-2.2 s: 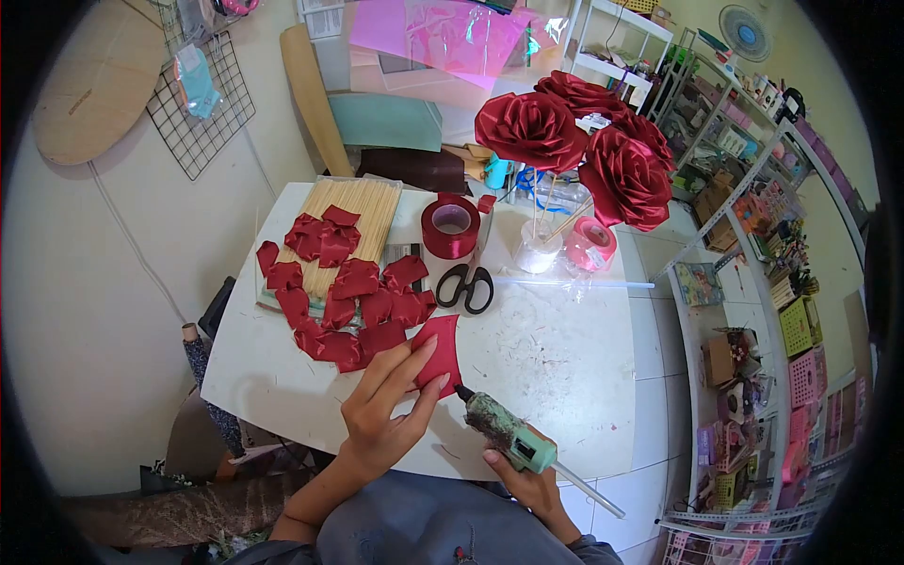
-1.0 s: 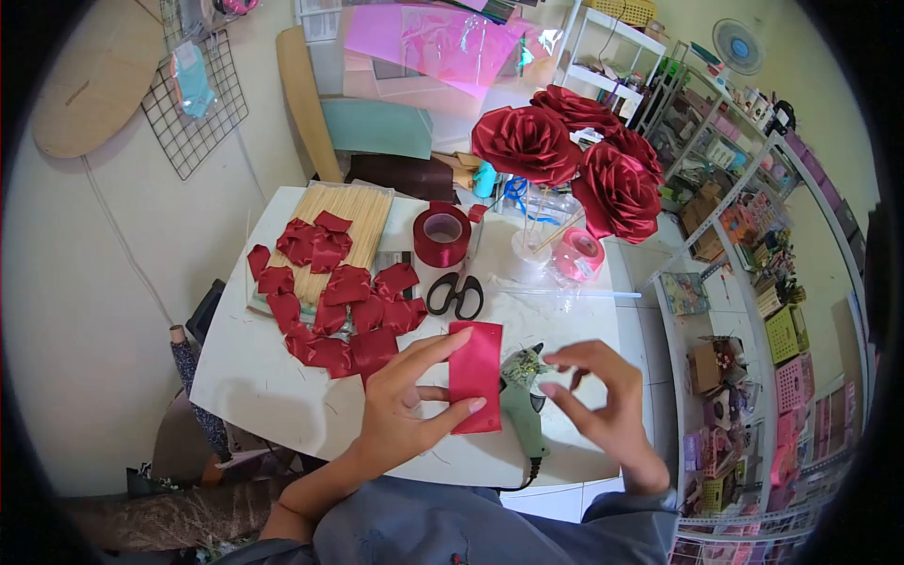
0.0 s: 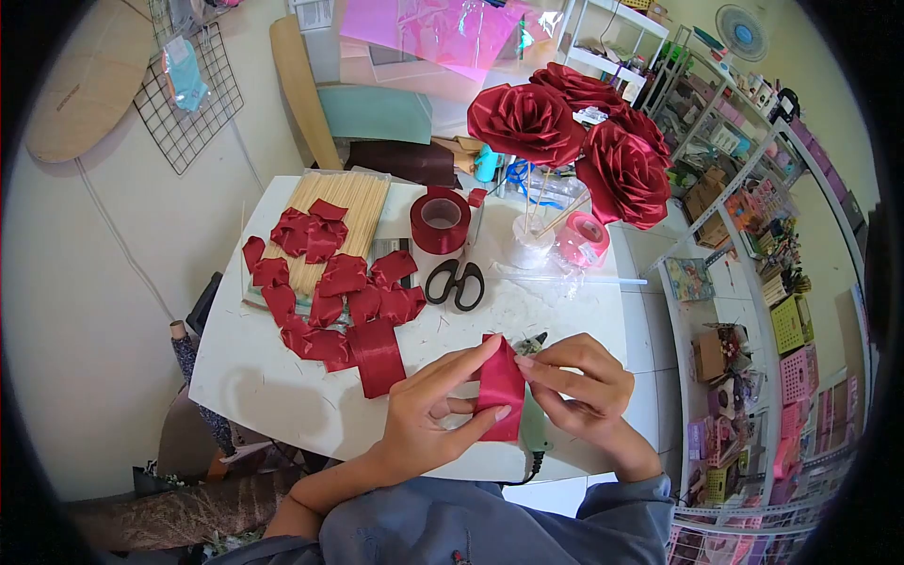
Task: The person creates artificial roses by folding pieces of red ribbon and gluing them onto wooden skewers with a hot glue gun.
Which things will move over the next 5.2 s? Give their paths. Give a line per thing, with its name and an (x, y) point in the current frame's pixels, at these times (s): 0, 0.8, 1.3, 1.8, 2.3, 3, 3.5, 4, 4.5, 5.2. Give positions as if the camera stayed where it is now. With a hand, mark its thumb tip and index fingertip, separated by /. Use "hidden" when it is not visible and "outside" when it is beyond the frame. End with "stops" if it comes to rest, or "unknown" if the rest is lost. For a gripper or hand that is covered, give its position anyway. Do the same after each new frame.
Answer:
red satin ribbon piece: (499, 388) (500, 389) (497, 390) (498, 391) (508, 407) stops
left hand: (501, 409)/(494, 337) (502, 407)/(500, 339) (499, 411)/(495, 338) (495, 412)/(493, 343) (503, 427)/(518, 358) (503, 428)/(520, 360) (503, 428)/(519, 360) (496, 419)/(509, 354) (496, 419)/(517, 358) (498, 423)/(521, 359)
right hand: (533, 382)/(525, 360) (533, 387)/(522, 364) (523, 403)/(515, 369) (536, 396)/(542, 357) (522, 385)/(546, 332) (522, 387)/(550, 336) (523, 388)/(548, 336) (568, 344)/(569, 324) (520, 392)/(516, 370) (515, 391)/(516, 379)

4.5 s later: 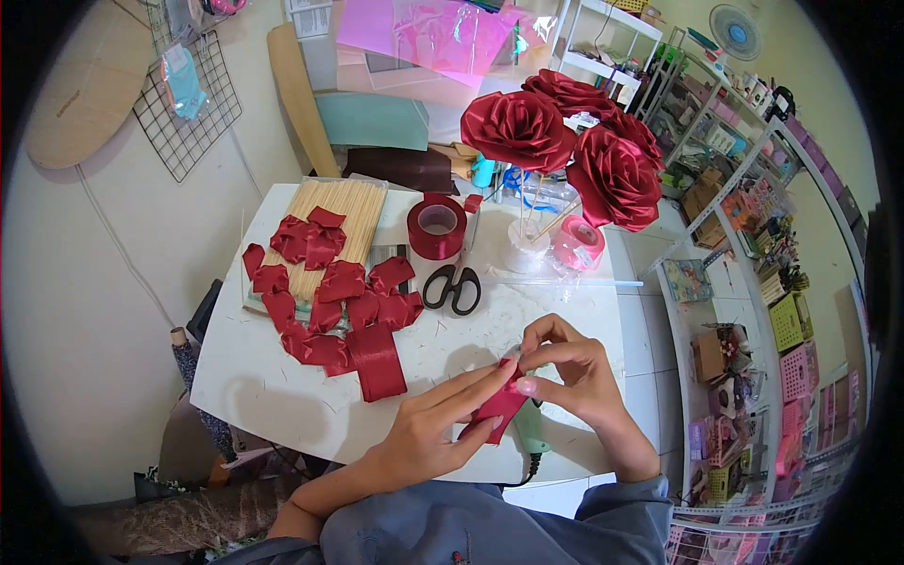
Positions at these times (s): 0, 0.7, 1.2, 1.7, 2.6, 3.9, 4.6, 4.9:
red satin ribbon piece: (500, 403) (502, 404) (495, 387) (496, 381) (498, 378) (452, 391) (444, 388) (441, 385)
left hand: (493, 420)/(512, 360) (495, 424)/(516, 360) (493, 408)/(497, 342) (487, 400)/(484, 334) (487, 390)/(480, 341) (469, 402)/(477, 358) (468, 396)/(471, 350) (471, 395)/(471, 348)
right hand: (516, 393)/(512, 371) (511, 392)/(512, 380) (511, 401)/(506, 376) (505, 395)/(509, 376) (503, 388)/(511, 342) (517, 391)/(500, 378) (501, 399)/(491, 372) (494, 398)/(486, 368)

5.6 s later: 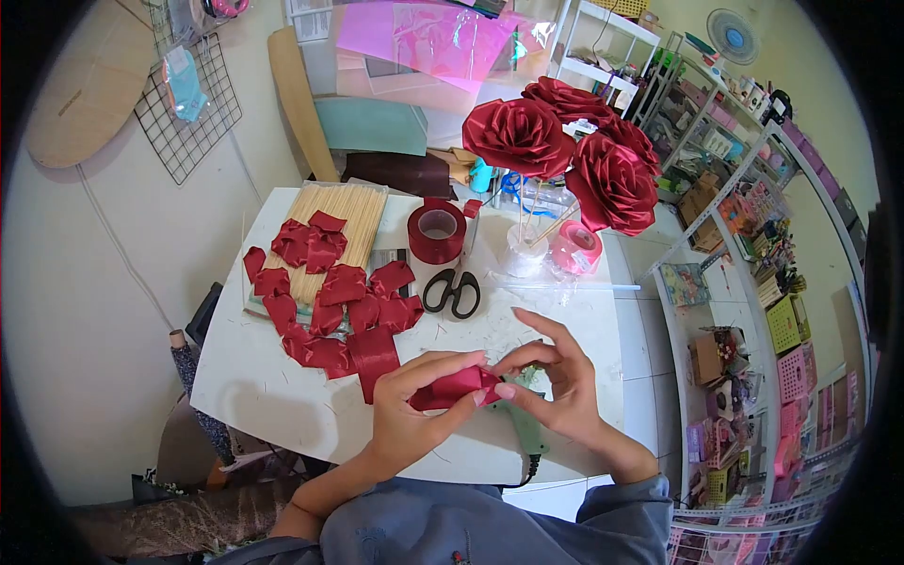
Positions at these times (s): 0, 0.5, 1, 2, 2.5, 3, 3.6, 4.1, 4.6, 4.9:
mint green hot glue gun: (521, 404) (521, 404) (521, 404) (521, 404) (521, 404) (521, 404) (510, 388) (569, 389) (486, 412) (480, 409)
red satin ribbon piece: (455, 387) (459, 387) (459, 388) (468, 380) (472, 384) (465, 381) (421, 379) (412, 360) stops
left hand: (480, 395)/(480, 354) (482, 393)/(465, 329) (481, 399)/(460, 326) (215, 317)/(228, 298) (454, 388)/(450, 375) (451, 398)/(448, 381) (420, 377)/(427, 345) (409, 366)/(403, 331) (410, 371)/(411, 336) (413, 372)/(415, 339)
right hand: (501, 389)/(517, 311) (494, 389)/(496, 328) (499, 390)/(507, 309) (507, 379)/(516, 322) (507, 381)/(510, 331) (501, 375)/(497, 372) (496, 420)/(540, 383) (535, 426)/(540, 401) (457, 437)/(462, 411) (446, 433)/(463, 420)

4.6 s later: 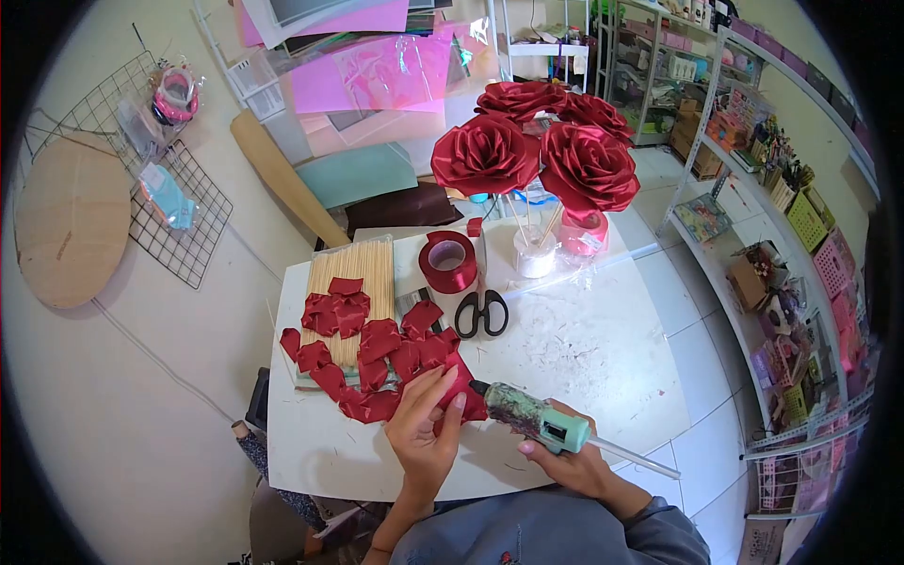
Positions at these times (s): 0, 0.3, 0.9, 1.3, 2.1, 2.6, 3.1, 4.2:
mint green hot glue gun: (537, 418) (530, 418) (546, 406) (533, 431) (549, 380) (558, 402) stops
red satin ribbon piece: (460, 388) (460, 390) (462, 394) (450, 389) (442, 395) (506, 411) stops
left hand: (458, 401)/(449, 370) (461, 401)/(453, 372) (458, 401)/(446, 371) (443, 396)/(426, 365) (437, 398)/(401, 354) (505, 419)/(492, 381) (493, 403)/(496, 386) (495, 405)/(482, 383)
right hand: (518, 448)/(517, 423) (506, 447)/(519, 431) (522, 431)/(529, 418) (516, 458)/(527, 442) (555, 406)/(578, 371) (527, 380)/(513, 366) (521, 393)/(515, 387) (509, 391)/(501, 365)

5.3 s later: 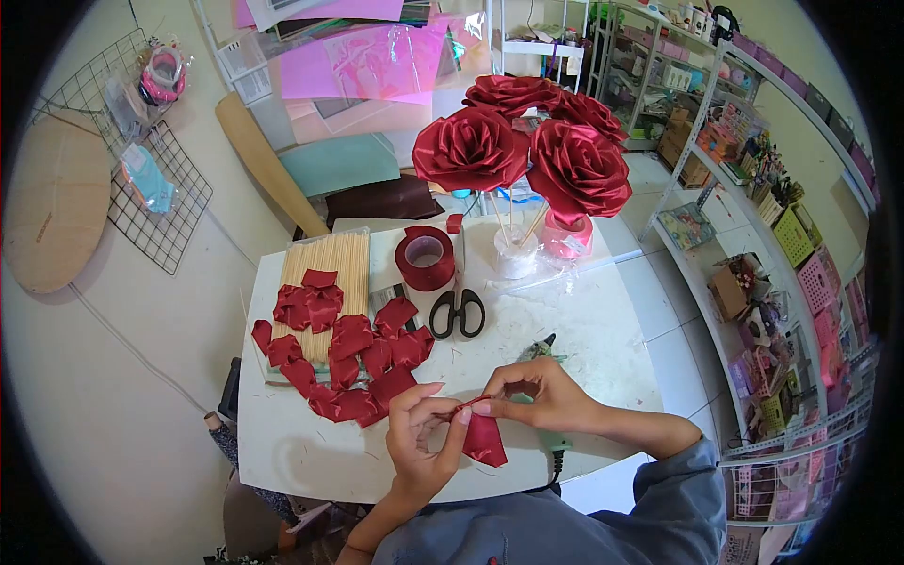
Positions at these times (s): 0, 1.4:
red satin ribbon piece: (479, 431) (479, 411)
right hand: (480, 409)/(482, 409) (487, 419)/(478, 367)

